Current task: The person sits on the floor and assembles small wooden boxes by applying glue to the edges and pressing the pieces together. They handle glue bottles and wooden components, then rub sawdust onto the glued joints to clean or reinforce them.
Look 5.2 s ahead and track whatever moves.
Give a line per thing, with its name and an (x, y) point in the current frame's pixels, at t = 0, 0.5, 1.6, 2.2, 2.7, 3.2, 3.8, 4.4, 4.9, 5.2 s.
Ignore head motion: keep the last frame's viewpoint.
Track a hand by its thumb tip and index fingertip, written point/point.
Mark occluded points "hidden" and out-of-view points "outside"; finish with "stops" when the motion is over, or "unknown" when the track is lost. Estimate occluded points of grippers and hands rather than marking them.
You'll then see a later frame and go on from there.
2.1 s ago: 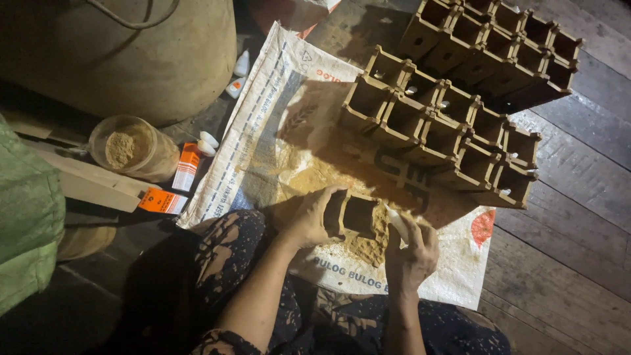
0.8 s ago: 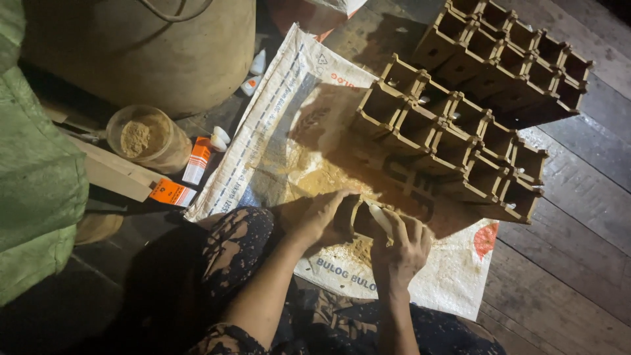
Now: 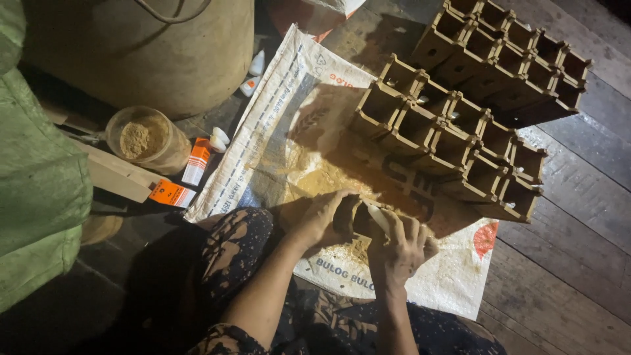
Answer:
small wooden box: (357, 218) (357, 217) (359, 220) (358, 218) (357, 218) (359, 224) (358, 231) (360, 233) (359, 229) (357, 225)
small white glue bottle: (380, 219) (382, 220) (373, 255) (371, 253) (390, 252) (430, 243) (392, 219) (394, 223) (422, 237) (431, 259)
left hand: (324, 218)/(353, 194) (324, 225)/(354, 193) (327, 237)/(354, 193) (325, 237)/(353, 192) (336, 243)/(354, 193) (337, 245)/(354, 196) (333, 242)/(359, 208) (342, 244)/(362, 210) (333, 246)/(356, 204) (340, 245)/(353, 197)
right hand: (378, 217)/(387, 212) (380, 223)/(391, 216) (366, 253)/(377, 243) (366, 250)/(377, 243) (384, 253)/(399, 245) (425, 249)/(431, 244) (388, 222)/(394, 223) (389, 226)/(395, 228) (413, 236)/(425, 235) (430, 258)/(439, 256)

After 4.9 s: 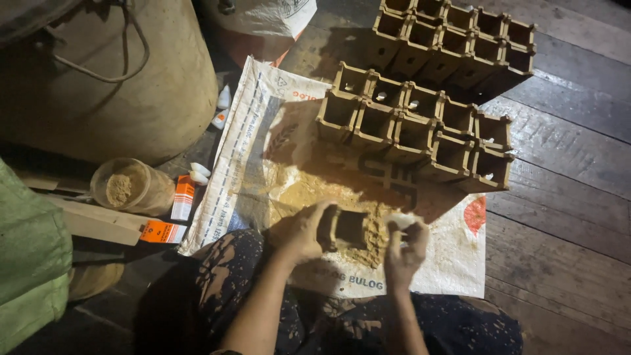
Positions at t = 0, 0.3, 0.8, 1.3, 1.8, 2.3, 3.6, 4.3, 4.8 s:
small wooden box: (343, 228) (338, 224) (330, 211) (311, 211) (305, 202) (298, 199) (329, 213) (335, 226) (332, 209)
small white glue bottle: (400, 223) (423, 243) (425, 243) (423, 242) (417, 243) stops
left hand: (322, 249)/(336, 205) (326, 246)/(329, 198) (337, 237)/(319, 192) (296, 204)/(299, 189) (280, 194)/(300, 187) (276, 180)/(294, 178) (294, 214)/(291, 214) (328, 207)/(329, 222) (308, 197)/(330, 201)
right hand: (392, 223)/(404, 220) (422, 243)/(431, 240) (421, 240)/(436, 236) (419, 250)/(441, 235) (432, 249)/(458, 237) (418, 242)/(437, 225) (319, 240)/(361, 202) (351, 250)/(360, 211) (406, 253)/(436, 253)

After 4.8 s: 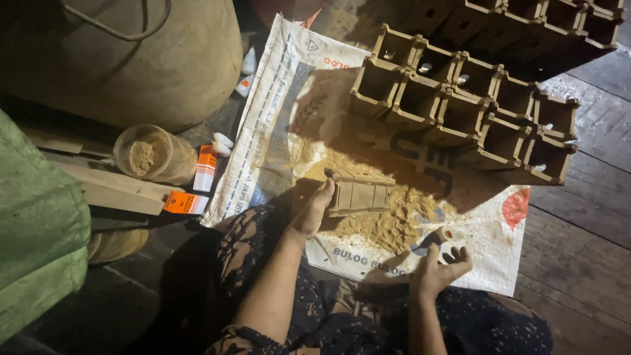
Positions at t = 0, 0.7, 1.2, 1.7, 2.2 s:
small white glue bottle: (447, 235) (434, 233) (362, 238) (358, 239) (356, 238)
left hand: (334, 180)/(357, 184) (325, 181)/(356, 193) (327, 179)/(357, 183) (329, 179)/(343, 172) (330, 180)/(340, 173)
right hand: (432, 242)/(465, 246) (426, 231)/(431, 225) (358, 238)/(364, 227) (355, 239)/(358, 227) (352, 237)/(356, 226)

